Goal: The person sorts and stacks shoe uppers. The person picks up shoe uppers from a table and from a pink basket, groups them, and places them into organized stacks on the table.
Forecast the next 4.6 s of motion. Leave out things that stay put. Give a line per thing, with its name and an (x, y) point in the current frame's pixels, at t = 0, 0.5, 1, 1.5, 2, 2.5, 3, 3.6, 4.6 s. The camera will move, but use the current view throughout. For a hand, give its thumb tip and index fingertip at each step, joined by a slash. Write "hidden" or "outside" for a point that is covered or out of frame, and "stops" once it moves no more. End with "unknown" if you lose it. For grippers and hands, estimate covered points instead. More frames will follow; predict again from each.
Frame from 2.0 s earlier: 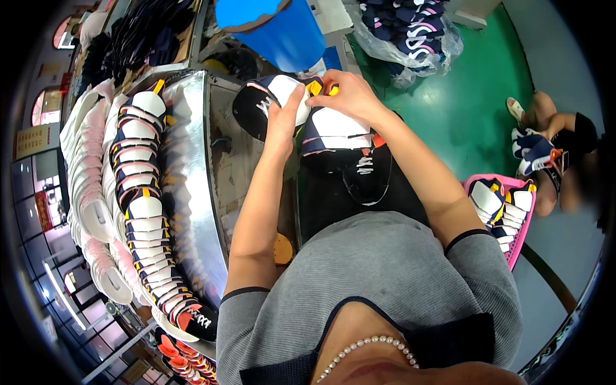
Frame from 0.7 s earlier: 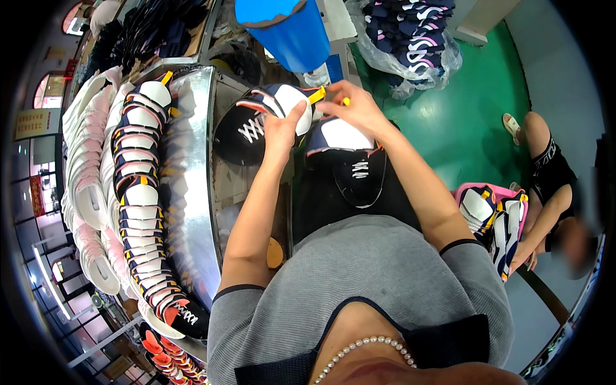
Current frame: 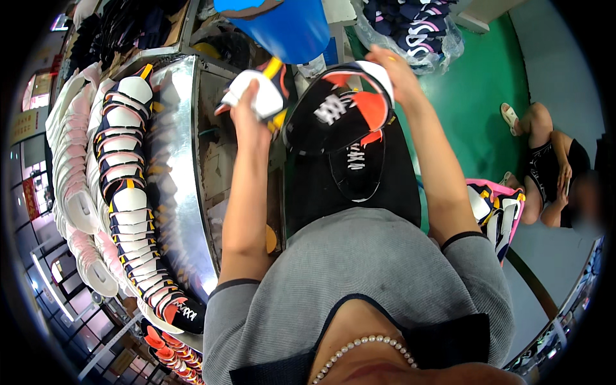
bunch of navy and white shoe uppers: (298, 101) (262, 126) (284, 91) (240, 180) (214, 351) (169, 295) (176, 310) stops
bunch of navy and white shoe uppers: (357, 168) (357, 168) (357, 168) (356, 148) (384, 138) (393, 140) (379, 164) (383, 166) (338, 137)
left hand: (260, 82)/(269, 77) (300, 103)/(289, 89) (278, 74)/(291, 69) (203, 171)/(219, 151) (190, 327)/(193, 324) (161, 271)/(159, 262) (204, 279)/(192, 266) (309, 111)/(317, 110) (298, 106)/(299, 98)
right hand: (371, 48)/(366, 58) (318, 71)/(318, 73) (319, 55)/(318, 57) (353, 138)/(356, 112) (392, 103)/(396, 80) (404, 105)/(412, 95) (410, 119)/(430, 101) (409, 97)/(402, 96) (417, 75)/(410, 75)

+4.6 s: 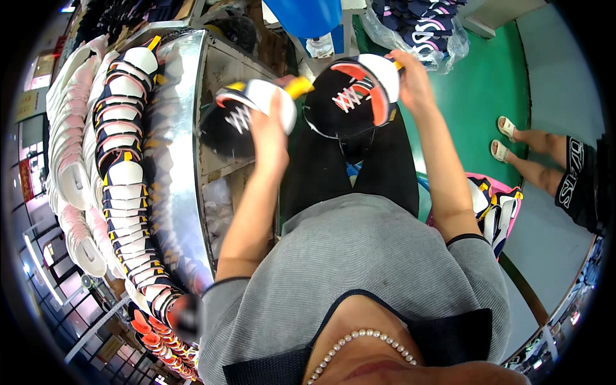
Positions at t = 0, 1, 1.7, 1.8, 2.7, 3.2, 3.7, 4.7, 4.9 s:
bunch of navy and white shoe uppers: (303, 104) (249, 99) (193, 321) (179, 314) (182, 312) (187, 309) stops
bunch of navy and white shoe uppers: (356, 146) (353, 110) (378, 89) (371, 89) (346, 110) (312, 60) (342, 67) (309, 66) (300, 57)
left hand: (276, 90)/(278, 84) (244, 87)/(262, 76) (163, 306)/(162, 306) (157, 297)/(159, 295) (339, 100)/(346, 97) (336, 44)/(339, 50) (315, 30)/(321, 27) (330, 63)/(327, 57) (333, 50)/(330, 43)
right hand: (394, 51)/(388, 53) (351, 93)/(355, 63) (388, 60)/(389, 45) (386, 55)/(387, 41) (391, 78)/(388, 74) (346, 48)/(349, 46) (349, 30)/(347, 33) (357, 52)/(355, 54) (358, 42)/(356, 43)

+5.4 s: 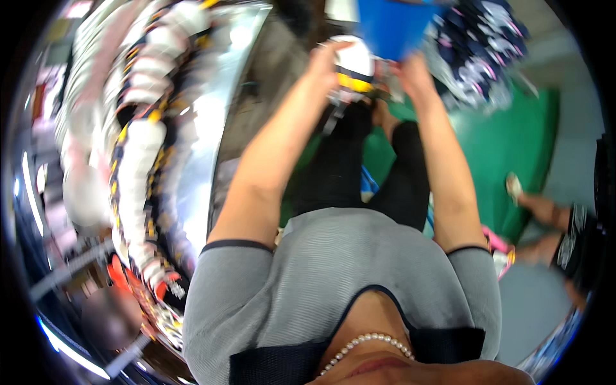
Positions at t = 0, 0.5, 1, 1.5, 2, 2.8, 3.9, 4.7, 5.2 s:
bunch of navy and white shoe uppers: (351, 72) (171, 312) hidden hidden hidden hidden hidden hidden hidden
bunch of navy and white shoe uppers: hidden hidden hidden (478, 299) (462, 304) (475, 322) (475, 230) (287, 191) (317, 172)
tall stack of orange-lined shoe uppers: hidden hidden hidden (442, 348) (440, 342) (440, 373) (433, 347) (362, 143) (381, 146)
left hand: (348, 43)/(359, 46) (167, 286)/(167, 282) (153, 232)/(153, 230) (396, 215)/(413, 197) (460, 301)/(485, 298) (451, 329)/(476, 315) (436, 258)/(462, 219) (295, 205)/(294, 182) (344, 178)/(324, 154)
right hand: (397, 48)/(391, 47) (306, 123)/(304, 126) (326, 140)/(323, 138) (446, 199)/(445, 184) (446, 335)/(441, 323) (462, 352)/(471, 351) (448, 355)/(464, 345) (370, 147)/(387, 142) (385, 149)/(405, 147)

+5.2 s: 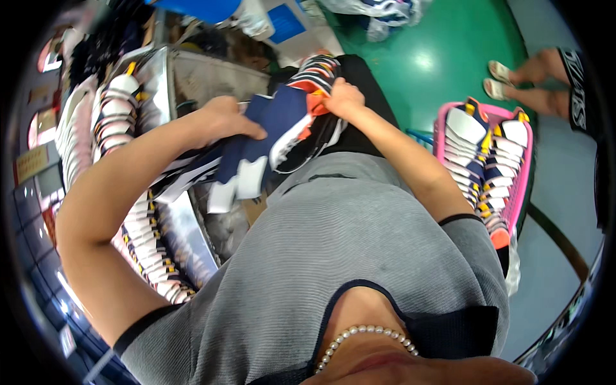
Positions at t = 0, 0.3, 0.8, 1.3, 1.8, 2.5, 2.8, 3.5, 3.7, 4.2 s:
bunch of navy and white shoe uppers: (245, 149) (280, 154) (285, 145) (251, 134) (250, 126) (237, 99) (249, 85) (246, 89) (244, 99) (240, 101)
tall stack of orange-lined shoe uppers: (316, 101) (319, 90) (331, 116) (313, 115) stops
left hand: (260, 136)/(241, 131) (313, 117)/(307, 115) (296, 122)/(290, 106) (244, 122)/(253, 110) (228, 117)/(245, 107) (217, 71)/(230, 69) (228, 48)/(239, 49) (206, 86)/(216, 76) (233, 76)/(250, 73) (216, 94)/(225, 92)
right hand: (320, 101)/(339, 88) (321, 91)/(333, 88) (325, 84)/(329, 73) (268, 68)/(267, 79) (247, 82)/(248, 80) (237, 78)/(250, 56) (254, 38)/(258, 43) (312, 17)/(307, 27) (262, 40)/(261, 48) (291, 27)/(289, 31)

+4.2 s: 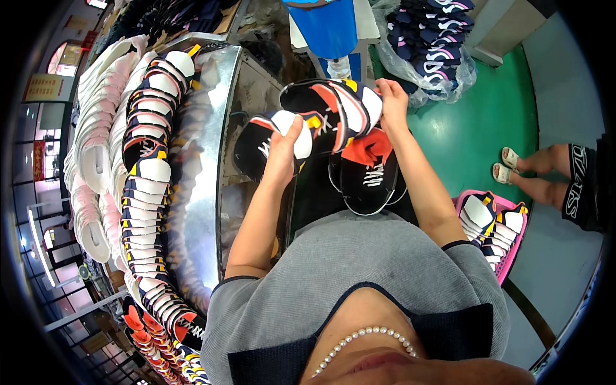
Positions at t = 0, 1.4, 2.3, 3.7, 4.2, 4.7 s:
bunch of navy and white shoe uppers: (308, 127) (318, 103) (298, 89) (179, 110) (190, 89) (190, 89)
tall stack of orange-lined shoe uppers: (369, 168) (369, 168) (369, 168) (369, 157) (359, 160) (359, 160)
bunch of navy and white shoe uppers: hidden hidden hidden hidden (315, 134) (317, 111)
left hand: (300, 115)/(305, 116) (279, 69)/(284, 69) (322, 74)/(319, 68) (200, 87)/(202, 85) (331, 119)/(343, 117) (321, 75)/(323, 76)
right hand: (378, 80)/(373, 82) (377, 61)/(373, 71) (349, 65)/(348, 68) (387, 123)/(386, 109) (357, 107)/(362, 91) (333, 88)/(345, 82)

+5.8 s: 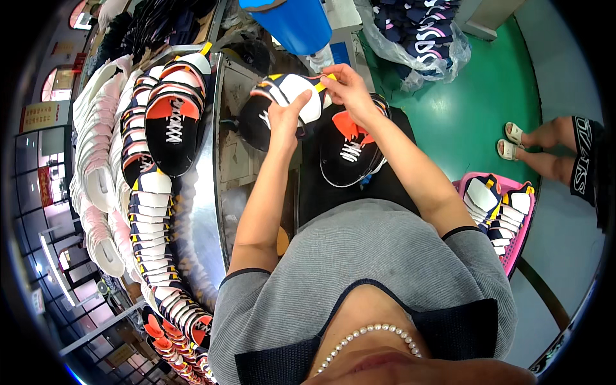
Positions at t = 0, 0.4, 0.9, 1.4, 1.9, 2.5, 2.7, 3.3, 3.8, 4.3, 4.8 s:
tall stack of orange-lined shoe uppers: (352, 142) (352, 142) (353, 142) (348, 150) (330, 188) (358, 160) (368, 149) (368, 149) (368, 149) (368, 149) (363, 131)
bunch of navy and white shoe uppers: (281, 108) (302, 81) (218, 174) (173, 147) stops
bunch of navy and white shoe uppers: hidden hidden hidden hidden hidden (323, 133) (316, 114) (325, 109) (281, 102) (300, 104) (175, 204)
left hand: (310, 92)/(305, 85) (301, 58)/(307, 58) (220, 168)/(217, 143) (174, 107)/(177, 104) (317, 146)/(336, 145) (309, 98)/(319, 97) (314, 82)/(318, 84) (277, 77)/(293, 76) (314, 91)/(310, 83) (286, 78)/(297, 76) (183, 174)/(178, 173)
right hand: (325, 78)/(324, 77) (329, 53)/(330, 58) (368, 111)/(365, 104) (365, 118)/(364, 102) (362, 111)/(376, 76) (344, 106)/(350, 99) (329, 80)/(335, 81) (373, 62)/(372, 68) (328, 75)/(325, 75) (355, 77)/(362, 68) (385, 100)/(381, 80)

